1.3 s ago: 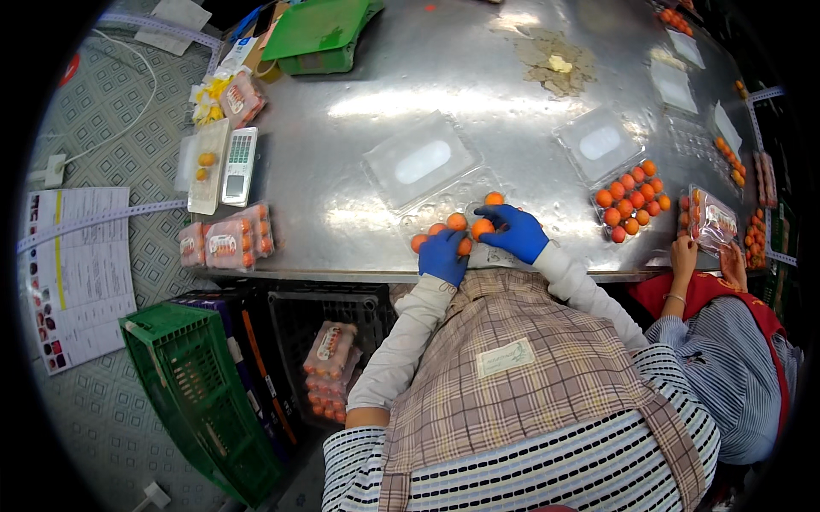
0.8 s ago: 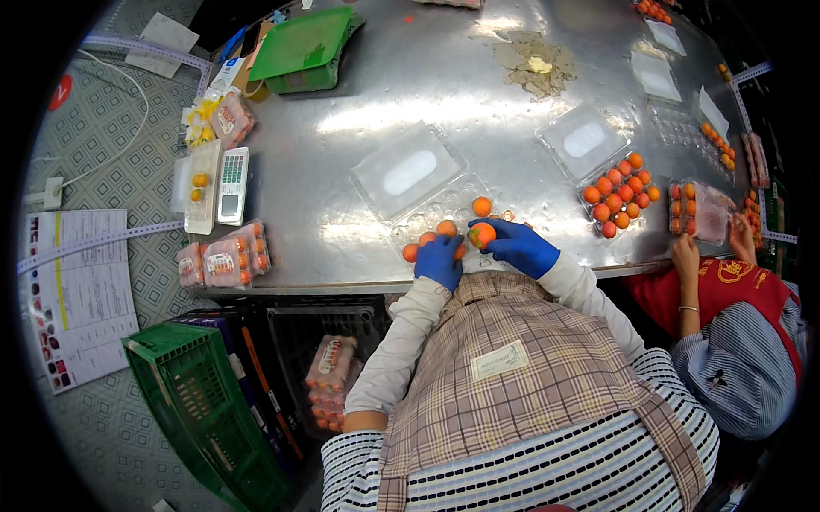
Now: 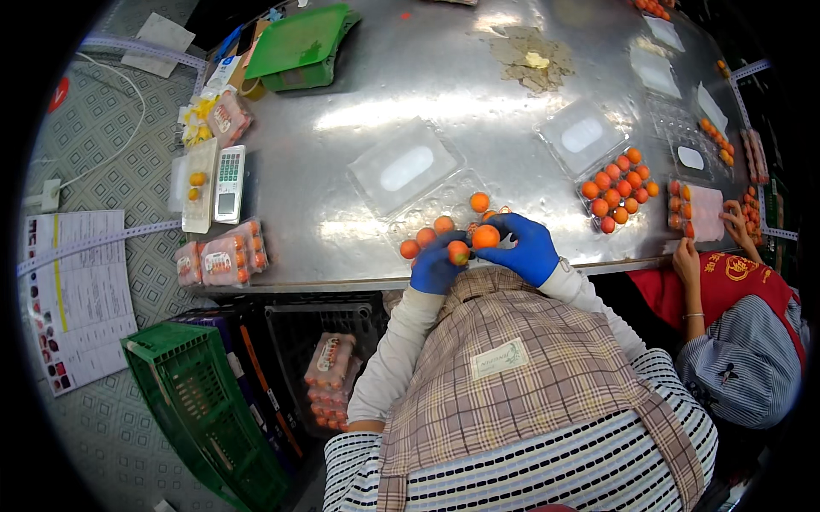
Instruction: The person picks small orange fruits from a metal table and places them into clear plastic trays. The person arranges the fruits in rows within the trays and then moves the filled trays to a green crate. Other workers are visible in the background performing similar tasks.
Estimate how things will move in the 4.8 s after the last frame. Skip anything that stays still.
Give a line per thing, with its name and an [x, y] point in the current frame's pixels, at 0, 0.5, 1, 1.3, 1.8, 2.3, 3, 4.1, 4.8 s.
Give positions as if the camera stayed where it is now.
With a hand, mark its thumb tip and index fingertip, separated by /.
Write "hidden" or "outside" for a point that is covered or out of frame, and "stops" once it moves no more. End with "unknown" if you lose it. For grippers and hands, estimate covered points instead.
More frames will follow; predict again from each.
small orange fruit: [484, 237] [476, 250] [473, 229] [471, 234] hidden hidden [451, 228] stops
small orange fruit: [457, 252] [466, 273] [452, 256] [453, 253] [467, 242] [470, 241] [518, 218] [523, 251] [523, 251]
clear clamshell tray full of orange fruits: [609, 178] [609, 178] [609, 178] [609, 178] [609, 178] [609, 178] [609, 178] [540, 121] [412, 77]
left hand: [460, 252]/[466, 234] [457, 247]/[481, 243] [455, 260]/[448, 233] [464, 265]/[441, 224] [437, 258]/[416, 227] [389, 266]/[380, 253] [367, 253]/[363, 246] [359, 259]/[357, 252] [379, 255]/[374, 246]
right hand: [482, 253]/[490, 227] [488, 244]/[483, 222] [475, 236]/[471, 222] [469, 238]/[466, 223] [476, 253]/[465, 226] [478, 253]/[463, 228] [517, 229]/[517, 210] [570, 158]/[575, 143] [498, 136]/[492, 126]

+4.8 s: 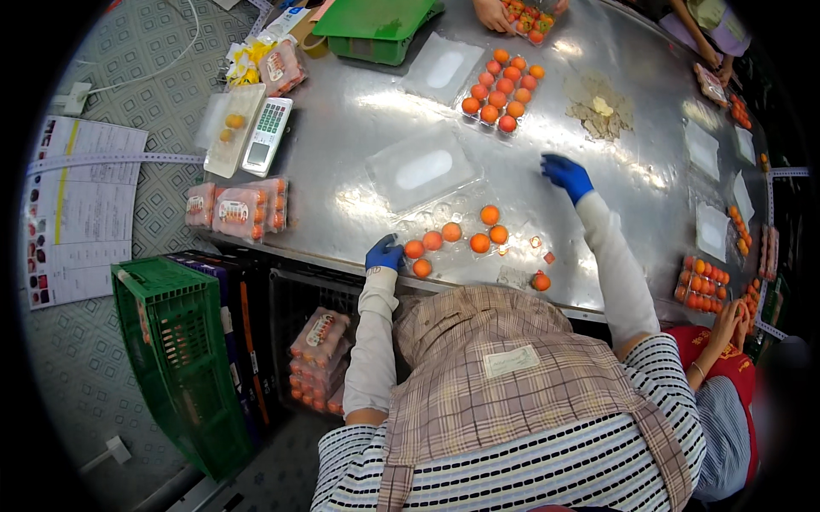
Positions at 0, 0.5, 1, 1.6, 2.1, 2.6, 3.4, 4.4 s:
small orange fruit: [541, 282] [541, 271] [458, 256] [454, 255] [454, 255] [454, 255] [454, 255] hidden
labeled clear pack of orange fruits: [320, 335] [320, 335] [318, 343] [323, 326] [332, 321] [300, 298] [579, 230] [571, 223]
left hand: [401, 247]/[397, 237] [368, 254]/[362, 240] [300, 358]/[295, 354] [327, 339]/[312, 352] [308, 338]/[320, 333] [270, 337]/[279, 311] [555, 267]/[573, 236] [553, 250]/[573, 222]
right hand: [547, 167]/[544, 155] [539, 279]/[537, 261] [468, 257]/[460, 251] [474, 251]/[467, 232] [479, 251]/[475, 235] [429, 291]/[413, 252] [570, 266]/[570, 249] [557, 246]/[554, 239]

